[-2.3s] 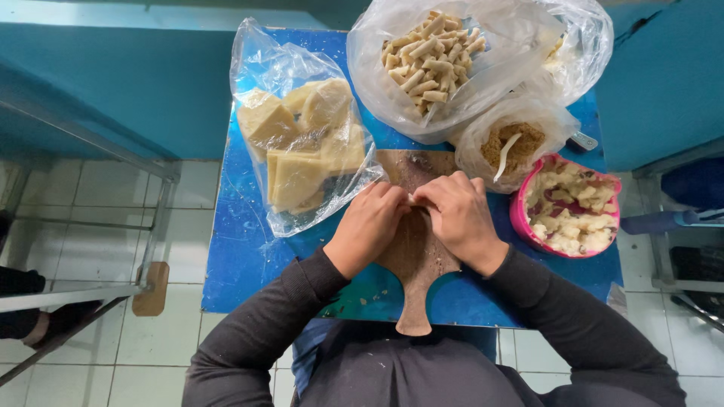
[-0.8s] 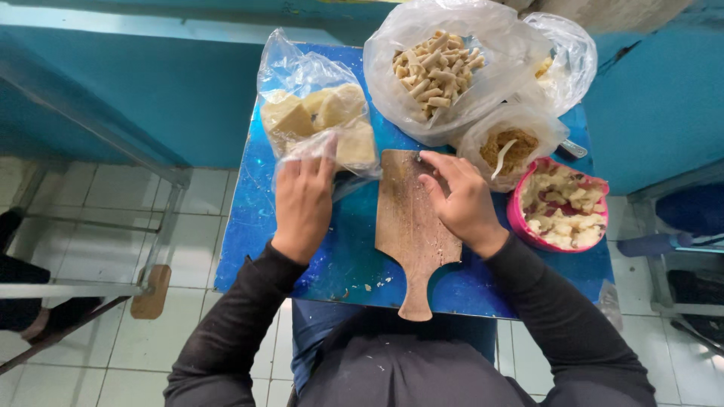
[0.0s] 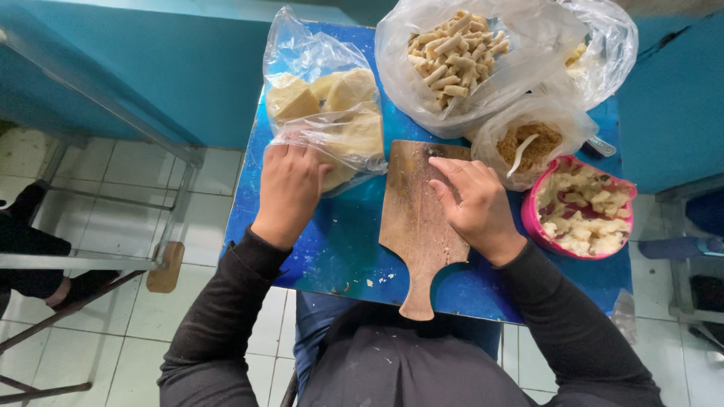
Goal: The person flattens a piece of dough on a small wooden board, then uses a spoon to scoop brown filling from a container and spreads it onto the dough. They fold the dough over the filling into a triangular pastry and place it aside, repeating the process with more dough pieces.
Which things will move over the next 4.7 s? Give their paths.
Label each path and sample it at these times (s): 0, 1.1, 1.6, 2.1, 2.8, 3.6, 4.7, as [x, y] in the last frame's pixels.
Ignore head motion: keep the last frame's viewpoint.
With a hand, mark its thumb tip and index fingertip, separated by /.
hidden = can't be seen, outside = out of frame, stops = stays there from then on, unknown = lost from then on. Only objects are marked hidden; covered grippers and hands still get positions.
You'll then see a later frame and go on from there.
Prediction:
small stack of pale yellow dough wrappers: hidden [362, 207] [427, 179] [415, 159] [422, 155] [429, 169] [410, 154]
left hand: [329, 168]/[318, 143] [346, 207]/[353, 197] [429, 181]/[431, 168] [412, 148]/[405, 129] [409, 156]/[400, 110] [424, 163]/[415, 117] [385, 137]/[372, 100]
right hand: [433, 185]/[433, 160] [432, 186]/[431, 163] [463, 164]/[449, 144] [436, 170]/[442, 148] [440, 153]/[444, 135] [441, 162]/[443, 152] [430, 171]/[433, 170]

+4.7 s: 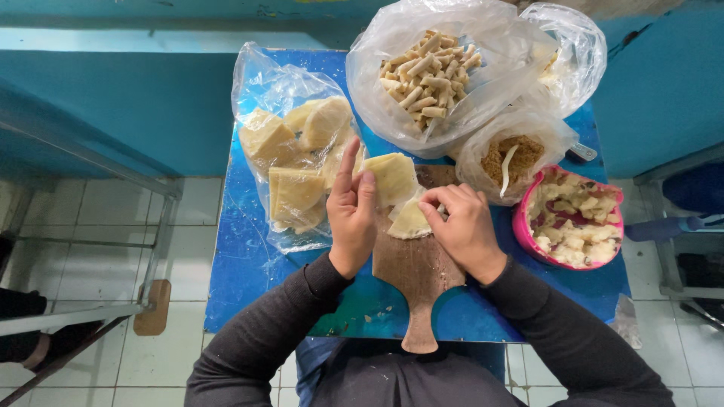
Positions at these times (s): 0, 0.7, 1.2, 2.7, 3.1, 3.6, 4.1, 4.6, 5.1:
small stack of pale yellow dough wrappers: [399, 192] [409, 198] [419, 207] [423, 215] [423, 218] [415, 215] [410, 214] [413, 214] [421, 225]
left hand: [371, 178]/[353, 140] [392, 185]/[374, 141] [405, 205]/[394, 148] [411, 210]/[403, 153] [416, 208]/[404, 153] [402, 196]/[394, 151] [389, 186]/[368, 142] [393, 188]/[375, 143] [413, 206]/[408, 158]
right hand: [422, 206]/[425, 204] [437, 194]/[441, 181] [433, 205]/[433, 195] [433, 205]/[435, 195] [434, 207]/[434, 197] [433, 218]/[432, 212] [420, 235]/[418, 227] [426, 220]/[436, 209] [434, 210]/[436, 201]

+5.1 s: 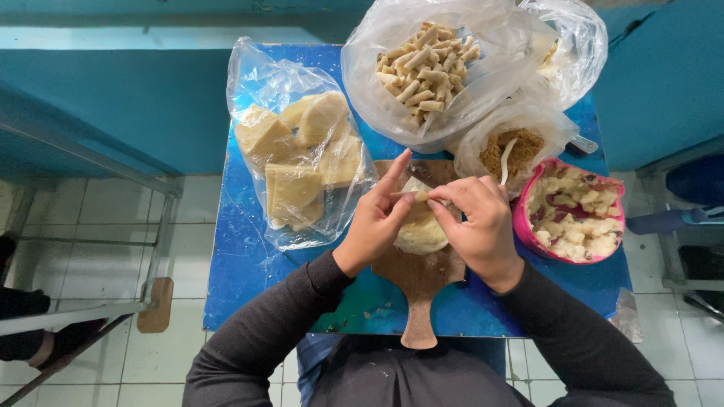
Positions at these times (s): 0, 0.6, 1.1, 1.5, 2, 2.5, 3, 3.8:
small stack of pale yellow dough wrappers: [419, 219] [414, 217] [410, 220] [413, 221] [415, 227] [414, 235] [420, 242] [425, 251]
left hand: [411, 201]/[405, 152] [401, 189]/[392, 148] [393, 182]/[376, 139] [400, 182]/[380, 138] [398, 218]/[393, 208] [405, 234]/[398, 212] [416, 276]/[404, 266] [423, 295]/[412, 265]
right hand: [432, 205]/[433, 195] [429, 224]/[428, 217] [425, 239]/[426, 232] [426, 234]/[431, 224] [419, 222]/[424, 211] [416, 230]/[419, 224] [426, 271]/[431, 266] [436, 282]/[453, 260]

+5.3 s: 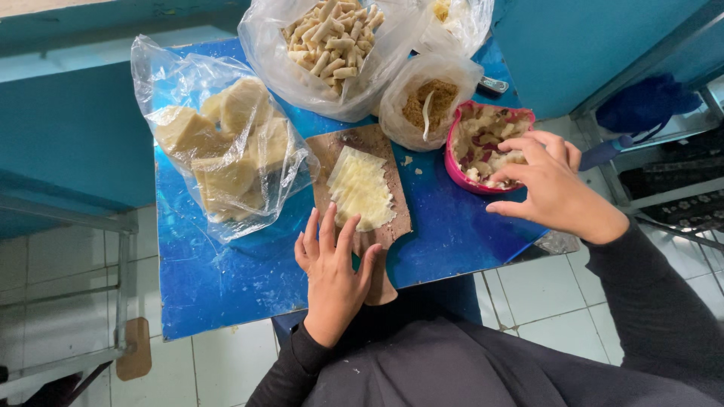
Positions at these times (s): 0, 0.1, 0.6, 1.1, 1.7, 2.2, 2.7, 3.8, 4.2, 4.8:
right hand: [494, 212]/[499, 187] [495, 214]/[499, 187] [487, 222]/[487, 187] [472, 216]/[480, 184] [481, 221]/[489, 183] [481, 216]/[494, 186] [469, 214]/[482, 184] [435, 221]/[413, 195] [378, 200]/[348, 185] [373, 198]/[338, 179]

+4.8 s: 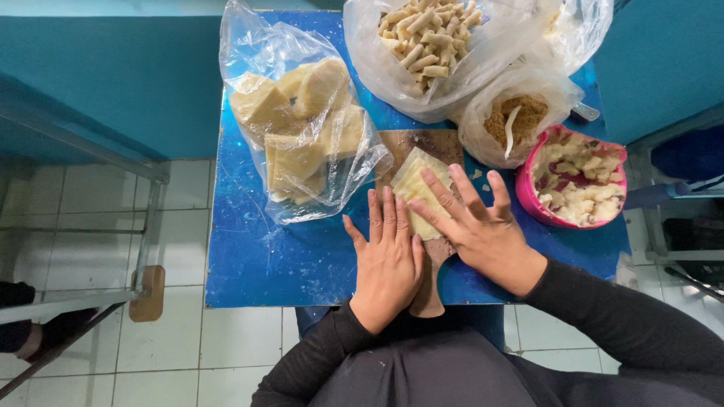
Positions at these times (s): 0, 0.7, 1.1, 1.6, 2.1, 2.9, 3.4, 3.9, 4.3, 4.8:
right hand: [445, 217]/[414, 192] [469, 231]/[428, 216] [458, 177]/[422, 156] [452, 177]/[417, 156] [472, 230]/[422, 213] [450, 215]/[419, 191] [451, 180]/[420, 163] [449, 184]/[419, 166] [466, 234]/[432, 218] [463, 203]/[434, 180]

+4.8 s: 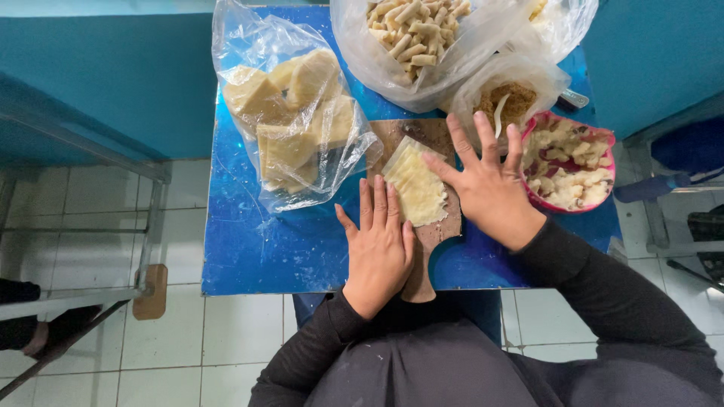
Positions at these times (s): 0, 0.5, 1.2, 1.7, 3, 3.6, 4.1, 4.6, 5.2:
white plastic spoon: [498, 114] [498, 114] [498, 114] [498, 114] [498, 114] [498, 114] [498, 114] [498, 114] [511, 108]
left hand: [408, 225]/[388, 185] [408, 225]/[388, 185] [405, 225]/[388, 184] [406, 226]/[389, 187] [388, 237]/[379, 191] [391, 236]/[388, 210] [405, 221]/[392, 209] [403, 218]/[387, 206] [399, 203]/[385, 197]
right hand: [451, 184]/[421, 162] [440, 169]/[405, 152] [456, 226]/[425, 208] [455, 223]/[425, 200] [450, 241]/[421, 222] [466, 217]/[447, 214] [457, 213]/[450, 192] [497, 219]/[479, 204] [505, 108]/[509, 104]

